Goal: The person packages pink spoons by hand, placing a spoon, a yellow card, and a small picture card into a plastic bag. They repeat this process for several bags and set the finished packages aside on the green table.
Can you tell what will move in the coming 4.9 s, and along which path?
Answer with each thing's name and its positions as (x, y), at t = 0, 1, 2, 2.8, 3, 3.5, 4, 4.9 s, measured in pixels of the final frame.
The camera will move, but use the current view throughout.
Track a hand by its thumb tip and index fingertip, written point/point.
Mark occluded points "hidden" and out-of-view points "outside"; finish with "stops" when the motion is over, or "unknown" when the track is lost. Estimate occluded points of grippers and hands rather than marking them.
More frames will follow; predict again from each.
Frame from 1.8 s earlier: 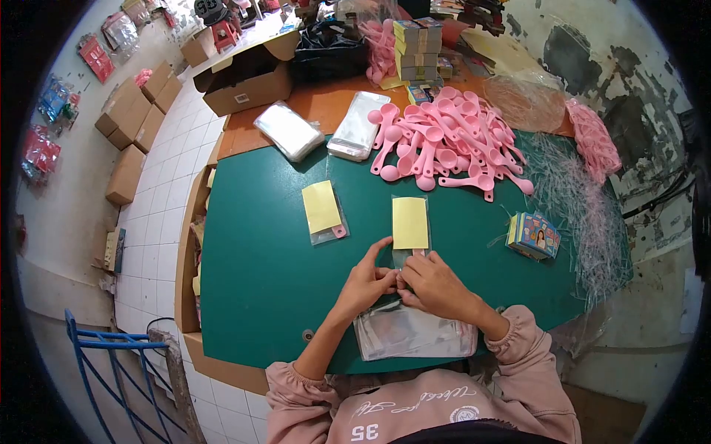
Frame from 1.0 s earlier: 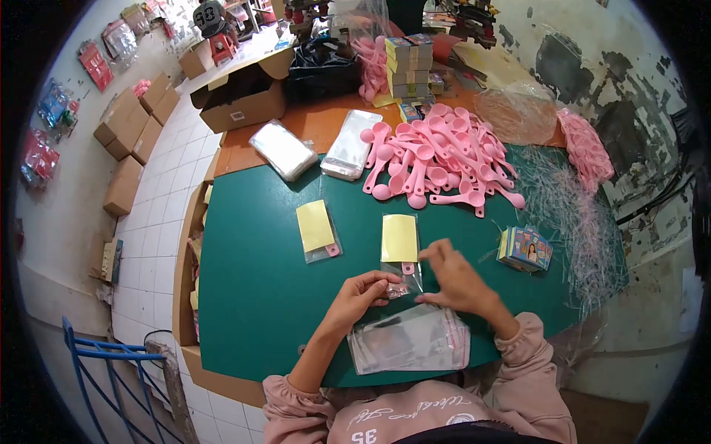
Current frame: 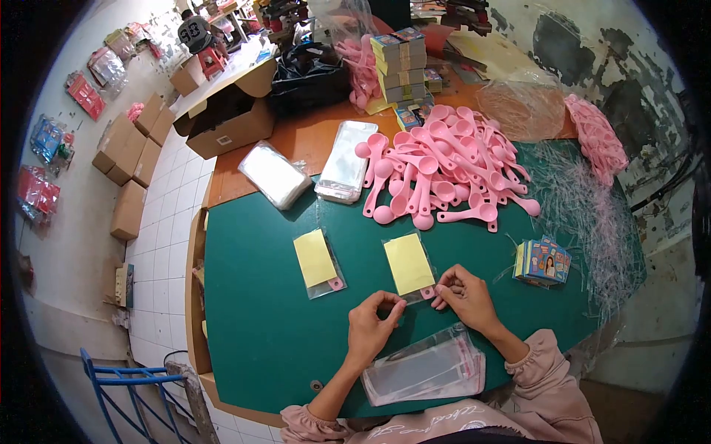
packaged pink spoon with yellow card: (410, 268) (387, 261) hidden hidden hidden hidden hidden hidden
pink plastic spoon: (469, 213) (469, 213) (453, 233) (447, 300) (446, 303) (450, 298) (444, 285) (430, 296)
clear plastic bag: hidden hidden hidden (408, 345) (397, 343) (391, 342) (390, 324) (397, 319)
left hand: (403, 303)/(400, 302) (412, 318)/(402, 275) (375, 322)/(367, 309) (415, 324)/(414, 317) (404, 316)/(400, 309) (401, 327)/(402, 315) (394, 311)/(389, 296) (400, 306)/(401, 286)
right hand: (439, 286)/(442, 286) (438, 291)/(429, 278) (456, 239)/(458, 230) (456, 270)/(458, 271) (451, 274)/(456, 273) (455, 273)/(460, 271) (460, 263)/(465, 260) (447, 276)/(457, 267)

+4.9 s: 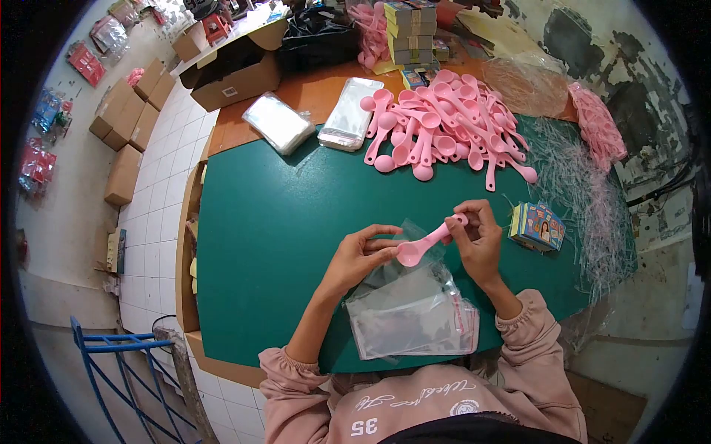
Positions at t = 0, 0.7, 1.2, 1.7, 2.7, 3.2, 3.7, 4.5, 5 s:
pink plastic spoon: (429, 241) (443, 228) (416, 253) (386, 278) (386, 287) (391, 298) (396, 265) (397, 244) (396, 247)
clear plastic bag: (394, 264) (395, 269) (395, 276) (396, 258) (395, 279) (396, 290) (401, 258) (384, 222) (385, 225)
picture card with yellow back: hidden hidden hidden (530, 224) (454, 231) (413, 281) (399, 252) (383, 213) (383, 215)
left hand: (399, 249)/(399, 231) (403, 253)/(405, 238) (405, 255)/(413, 259) (388, 232)/(402, 225) (404, 243)/(416, 248) (418, 259)/(424, 234) (373, 269)/(378, 240) (376, 271)/(355, 234) (374, 268)/(361, 237)
right hand: (447, 220)/(457, 212) (465, 209)/(481, 204) (440, 226)/(444, 221) (537, 212)/(539, 199) (485, 217)/(484, 208) (425, 265)/(424, 251) (426, 248)/(432, 242) (403, 287)/(395, 270) (385, 288)/(388, 279)

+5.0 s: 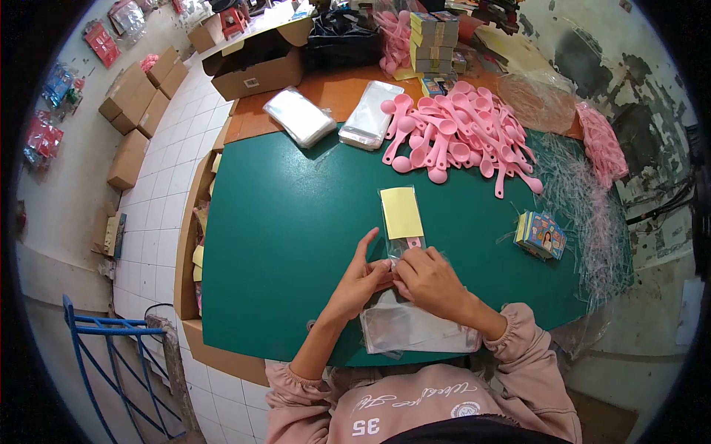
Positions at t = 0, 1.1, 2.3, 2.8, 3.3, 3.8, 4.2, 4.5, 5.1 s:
pink plastic spoon: (413, 242) (411, 247) (423, 240) (423, 247) (422, 249) (420, 249) (284, 233) (260, 225) (260, 225)
clear plastic bag: (402, 221) (401, 225) (410, 221) (408, 223) (406, 226) (405, 225) (284, 207) (276, 204) (276, 204)
picture card with yellow back: (401, 212) (400, 217) (409, 214) (407, 219) (405, 221) (403, 221) (284, 202) (278, 201) (278, 201)
clear plastic bag: hidden hidden hidden hidden hidden hidden (400, 279) (409, 275) (404, 256)
pink plastic spoon: hidden hidden hidden hidden hidden hidden hidden (438, 185) (445, 219)
pink plastic spoon: hidden hidden hidden hidden hidden hidden hidden (444, 170) (445, 196)
left hand: (390, 262)/(376, 232) (389, 259)/(381, 234) (386, 255)/(387, 238) (400, 260)/(397, 254) (394, 254)/(388, 248) (393, 257)/(389, 235) (278, 235)/(271, 215) (416, 273)/(413, 240) (409, 245)/(407, 226)
right hand: (399, 283)/(402, 273) (395, 283)/(396, 276) (430, 257)/(429, 245) (429, 249)/(431, 251) (428, 243)/(434, 241) (428, 244)/(422, 228) (439, 173)/(438, 159) (455, 198)/(462, 184) (445, 182)/(451, 176)

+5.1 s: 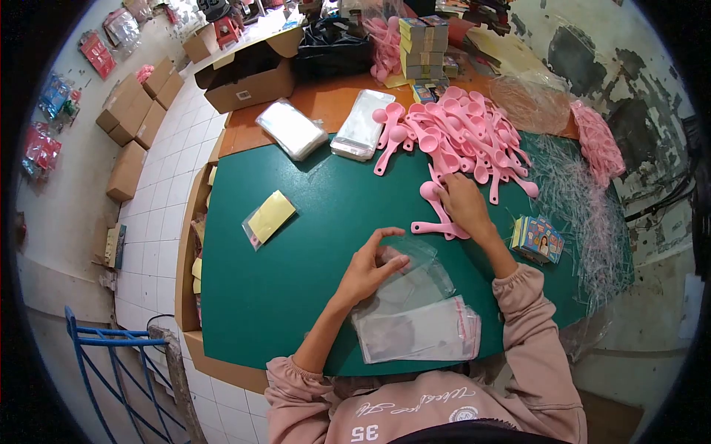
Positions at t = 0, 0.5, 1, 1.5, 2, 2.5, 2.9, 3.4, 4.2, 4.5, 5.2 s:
pink plastic spoon: (443, 184) (468, 190) (431, 233) (423, 249) (392, 289) (391, 284) (396, 288) (401, 301) (408, 260) (397, 256) hidden
clear plastic bag: (398, 266) (394, 270) (390, 274) (397, 277) (396, 278) (399, 271) (404, 282) (403, 294) (410, 252) (400, 252) (394, 228)
picture card with yellow back: hidden hidden hidden hidden hidden (546, 241) (463, 240) (423, 282) (403, 245) (395, 245) (394, 221)
left hand: (402, 256)/(400, 237) (405, 261)/(402, 240) (404, 256)/(403, 238) (404, 265)/(413, 261) (403, 254)/(419, 258) (397, 249)/(415, 258) (410, 251)/(422, 261) (426, 271)/(422, 233) (377, 252)/(378, 234) (373, 250)/(370, 226) (379, 267)/(374, 242)
right hand: (438, 191)/(444, 184) (463, 191)/(453, 201) (447, 220)/(448, 210) (435, 234)/(446, 215) (466, 281)/(440, 253) (564, 241)/(568, 241) (498, 231)/(501, 226) (436, 281)/(434, 264) (435, 256)/(425, 244) (432, 263)/(417, 246) (392, 291)/(393, 273)

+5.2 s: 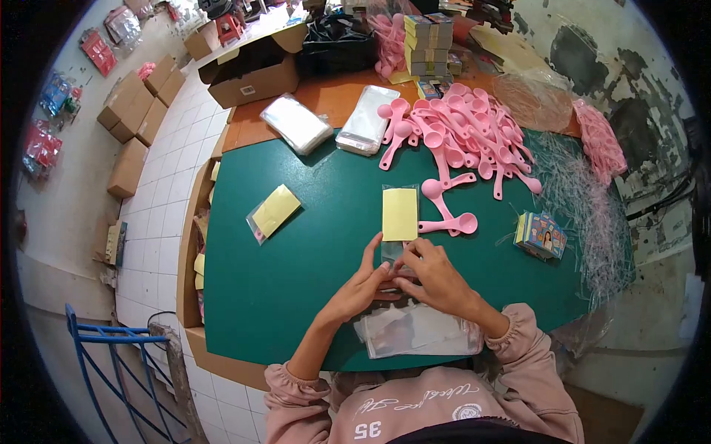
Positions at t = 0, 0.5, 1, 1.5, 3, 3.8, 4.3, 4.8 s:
pink plastic spoon: hidden hidden hidden (410, 255) (421, 260) (324, 234) (293, 218) (293, 218)
clear plastic bag: (400, 222) (400, 221) (397, 225) (398, 232) (406, 234) (317, 209) (299, 195) (299, 195)
picture card with yellow back: (400, 214) (400, 214) (397, 220) (397, 224) (405, 230) (316, 205) (299, 190) (299, 190)
pink plastic spoon: (448, 225) (448, 225) (448, 225) (448, 225) (448, 225) (449, 223) (454, 224) (450, 241)
clear plastic bag: (406, 280) (406, 280) (406, 280) (406, 280) (406, 280) (406, 280) (408, 279) (392, 257)
left hand: (386, 260)/(379, 236) (380, 256)/(372, 234) (381, 259)/(372, 228) (386, 262)/(403, 258) (398, 266)/(392, 265) (307, 234)/(302, 211) (411, 261)/(409, 245) (389, 238)/(385, 231)
right hand: (398, 285)/(399, 267) (392, 272)/(396, 259) (395, 286)/(398, 277) (542, 192)/(544, 184) (426, 247)/(433, 244) (426, 226)/(422, 214) (474, 201)/(471, 193) (462, 217)/(460, 214)

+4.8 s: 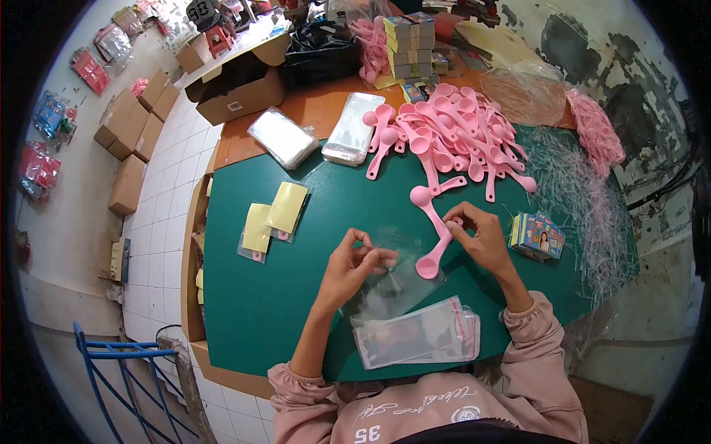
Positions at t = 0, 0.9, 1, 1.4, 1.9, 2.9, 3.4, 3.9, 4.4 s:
pink plastic spoon: (439, 250) (381, 300) (378, 296) (376, 292) (382, 293) (396, 303) (410, 253) (395, 237) (393, 254)
clear plastic bag: (375, 272) (390, 286) (390, 279) (391, 275) (392, 288) (401, 294) (409, 250) (374, 220) (372, 235)
picture card with yellow back: hidden hidden hidden (544, 238) (441, 255) (413, 281) (405, 244) (376, 210) (375, 225)
left hand: (376, 250)/(372, 243) (401, 258)/(416, 270) (393, 255)/(410, 265) (390, 252)/(405, 256) (405, 253)/(414, 261) (408, 279)/(406, 238) (385, 265)/(367, 223) (369, 276)/(352, 244) (370, 274)/(360, 244)
right hand: (450, 225)/(448, 221) (424, 287)/(407, 268) (453, 277)/(431, 260) (561, 235)/(572, 226) (452, 246)/(457, 230) (428, 275)/(431, 262) (427, 251)/(430, 242) (390, 282)/(388, 270) (382, 298)/(383, 290)

